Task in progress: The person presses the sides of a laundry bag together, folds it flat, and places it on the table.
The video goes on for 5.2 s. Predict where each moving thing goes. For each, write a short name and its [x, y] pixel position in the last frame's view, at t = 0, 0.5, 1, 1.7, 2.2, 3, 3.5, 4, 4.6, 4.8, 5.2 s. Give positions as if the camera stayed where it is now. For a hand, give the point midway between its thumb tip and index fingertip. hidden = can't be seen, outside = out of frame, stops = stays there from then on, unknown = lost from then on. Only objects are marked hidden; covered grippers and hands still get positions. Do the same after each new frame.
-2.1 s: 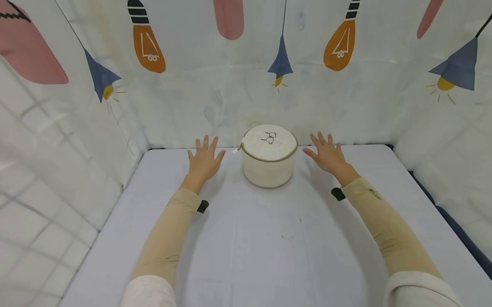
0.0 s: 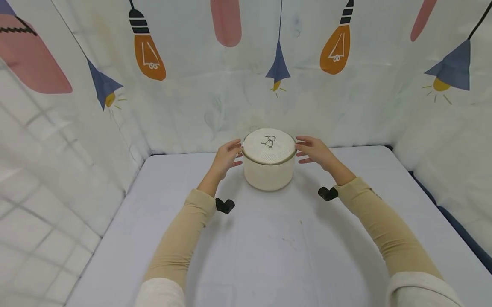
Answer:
left hand: [233, 143] [237, 144] [238, 147] [239, 148] [238, 150] [238, 154] [238, 156] [236, 158] stops
right hand: [290, 142] [288, 143] [287, 144] [286, 147] [285, 149] [284, 152] [283, 154] [281, 155] stops

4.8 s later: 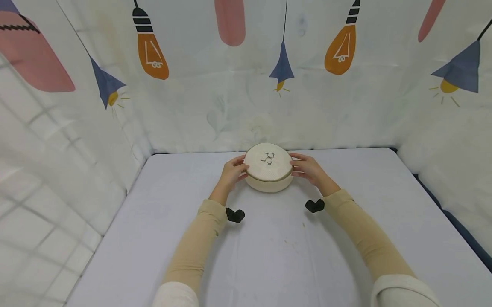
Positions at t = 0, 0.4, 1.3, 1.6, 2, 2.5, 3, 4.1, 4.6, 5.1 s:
right hand: [284, 159] [283, 159] [281, 161] [281, 162] [280, 164] [281, 163] [280, 165] stops

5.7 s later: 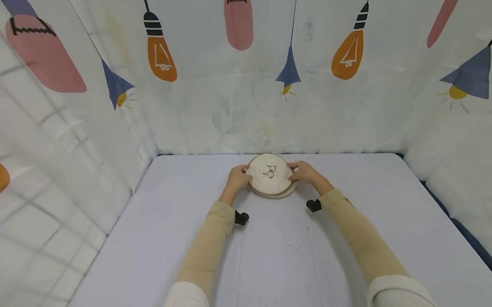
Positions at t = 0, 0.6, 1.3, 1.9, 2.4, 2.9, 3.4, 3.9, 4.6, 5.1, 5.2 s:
left hand: [242, 172] [241, 174] [244, 172] [244, 174] [244, 173] [245, 170] [258, 172] [257, 176] [258, 179] unknown
right hand: [281, 172] [281, 174] [279, 172] [279, 175] [279, 174] [279, 172] [270, 172] [269, 175] [267, 179] [266, 179] unknown

